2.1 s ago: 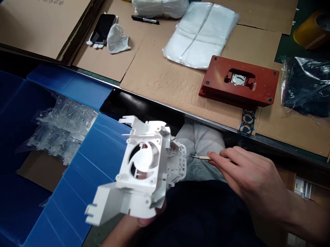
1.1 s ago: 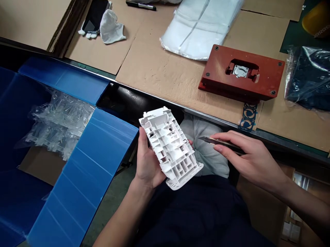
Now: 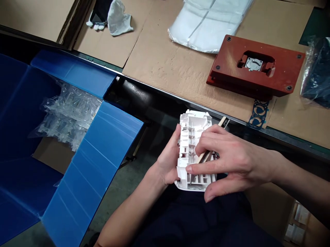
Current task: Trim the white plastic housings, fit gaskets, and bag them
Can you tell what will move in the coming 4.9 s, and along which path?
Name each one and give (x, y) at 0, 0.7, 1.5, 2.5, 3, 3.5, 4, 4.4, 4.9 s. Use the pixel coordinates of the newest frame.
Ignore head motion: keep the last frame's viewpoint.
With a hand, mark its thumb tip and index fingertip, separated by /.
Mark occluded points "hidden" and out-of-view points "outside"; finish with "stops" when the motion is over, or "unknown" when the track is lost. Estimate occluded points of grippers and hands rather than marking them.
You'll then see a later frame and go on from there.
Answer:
white plastic housing: (193, 151) (178, 129) (156, 124) (151, 124) (151, 123) (144, 119) (171, 127) (192, 162) (193, 181)
cream-handled trimming knife: (210, 148) (229, 129) (219, 146) (216, 147) (214, 148) (212, 155) (244, 146) (272, 132) (257, 122)
left hand: (182, 127)/(208, 131) (159, 122)/(179, 116) (173, 128)/(150, 107) (172, 129)/(147, 109) (171, 128)/(146, 110) (168, 124)/(141, 104) (154, 121)/(168, 109) (170, 133)/(199, 140) (172, 132)/(215, 155)
right hand: (208, 201)/(188, 174) (214, 129)/(205, 114) (204, 147)/(205, 136) (201, 147)/(204, 134) (194, 156)/(202, 135) (197, 157)/(197, 148) (223, 143)/(220, 131) (233, 139)/(235, 129) (222, 151)/(214, 126)

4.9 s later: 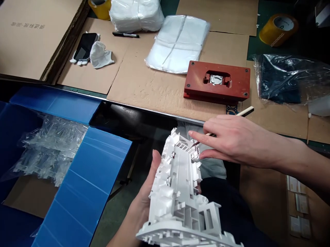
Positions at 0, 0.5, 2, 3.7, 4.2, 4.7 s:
white plastic housing: (179, 192) (181, 191) (180, 167) (205, 166) (202, 161) (202, 167)
cream-handled trimming knife: (222, 128) (224, 128) (251, 128) hidden hidden (285, 150)
left hand: (156, 149)/(197, 163) (158, 154)/(198, 173) (168, 153)/(197, 152) (195, 156)/(210, 143) (182, 140)/(206, 137) (182, 139)/(210, 143)
right hand: (201, 158)/(192, 137) (200, 160)/(196, 140) (239, 126)/(236, 123) unknown

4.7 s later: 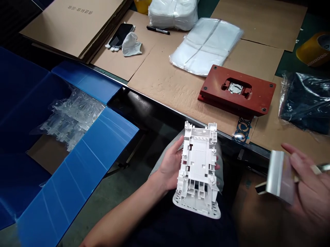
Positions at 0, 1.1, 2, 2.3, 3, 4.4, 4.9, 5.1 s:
white plastic housing: (199, 169) (194, 162) (194, 165) (194, 166) (192, 170) (189, 180) stops
cream-handled trimming knife: (294, 178) (226, 164) (218, 160) (216, 159) (215, 163) (206, 187) stops
metal plate with yellow strips: (280, 177) (197, 155) (196, 158) (195, 158) (194, 161) (190, 176) stops
left hand: (186, 137)/(213, 148) (184, 139)/(199, 143) (182, 140)/(199, 142) (182, 140)/(199, 144) (183, 141)/(201, 148) (197, 194)/(188, 165) (197, 190)/(188, 169) (196, 190)/(189, 169)
right hand: (290, 153)/(283, 145) (203, 161)/(206, 153) (202, 156)/(204, 144) (201, 157)/(202, 145) (197, 165)/(196, 153) (190, 187)/(192, 173) (190, 183)/(193, 173) (192, 184)/(193, 172)

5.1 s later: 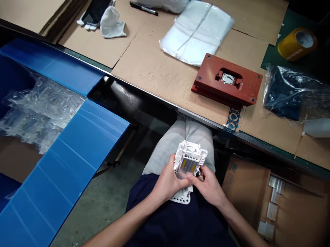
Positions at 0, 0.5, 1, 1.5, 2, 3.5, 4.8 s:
white plastic housing: (187, 171) (186, 170) (183, 171) (185, 172) (184, 171) (189, 157) (185, 147)
cream-handled trimming knife: (201, 176) (200, 174) (196, 174) (200, 175) (198, 173) hidden (217, 158)
metal plate with yellow strips: (188, 167) (187, 166) (184, 166) (186, 168) (185, 166) (189, 148) hidden
left hand: (193, 179)/(185, 160) (191, 177)/(182, 159) (191, 179)/(180, 161) (193, 181)/(182, 161) (192, 179)/(181, 160) (194, 144)/(190, 137) (190, 147)/(180, 143)

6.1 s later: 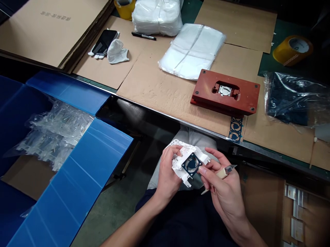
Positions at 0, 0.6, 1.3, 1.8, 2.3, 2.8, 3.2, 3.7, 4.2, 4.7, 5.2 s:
white plastic housing: (188, 163) (189, 163) (188, 163) (188, 163) (193, 147) (289, 75) (262, 55) (240, 53) (204, 95) (168, 150) (171, 150)
cream-handled trimming knife: (221, 176) (222, 175) (219, 174) (218, 173) (237, 160) outside hidden hidden hidden (183, 60) (183, 65)
black square gasket: (192, 164) (192, 165) (191, 163) (191, 164) (174, 139) hidden hidden hidden hidden hidden hidden
left hand: (191, 163)/(182, 160) (189, 163)/(182, 159) (190, 163)/(182, 159) (191, 162)/(182, 159) (199, 154)/(191, 142) (198, 135)/(191, 122) (174, 141)/(171, 134) (177, 137)/(174, 132) (170, 77)/(204, 71) (144, 131)/(166, 129) (149, 129)/(173, 130)
right hand: (201, 166)/(206, 151) (203, 165)/(208, 149) (201, 165)/(206, 150) (198, 164)/(204, 149) (226, 157)/(223, 138) outside (268, 56)/(296, 2) (240, 69)/(240, 51) (302, 61)/(300, 18) (176, 68)/(182, 69) (178, 75)/(184, 73)

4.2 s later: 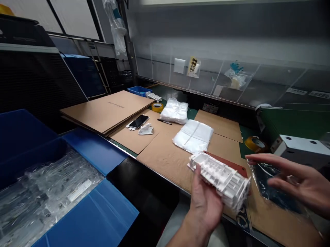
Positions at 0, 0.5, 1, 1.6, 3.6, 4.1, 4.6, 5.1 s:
white plastic housing: (219, 178) (192, 230) (195, 230) (191, 232) (186, 230) (180, 225) (187, 180) (192, 151)
cream-handled trimming knife: hidden (194, 141) (193, 143) hidden hidden (218, 138) hidden hidden
left hand: (197, 163)/(216, 162) (171, 202)/(187, 202) (174, 200)/(192, 204) (173, 202)/(192, 208) (184, 219)/(183, 212) (177, 220)/(175, 211) unknown
right hand: (263, 174)/(254, 155) (189, 145)/(193, 145) (189, 148)/(193, 147) unknown

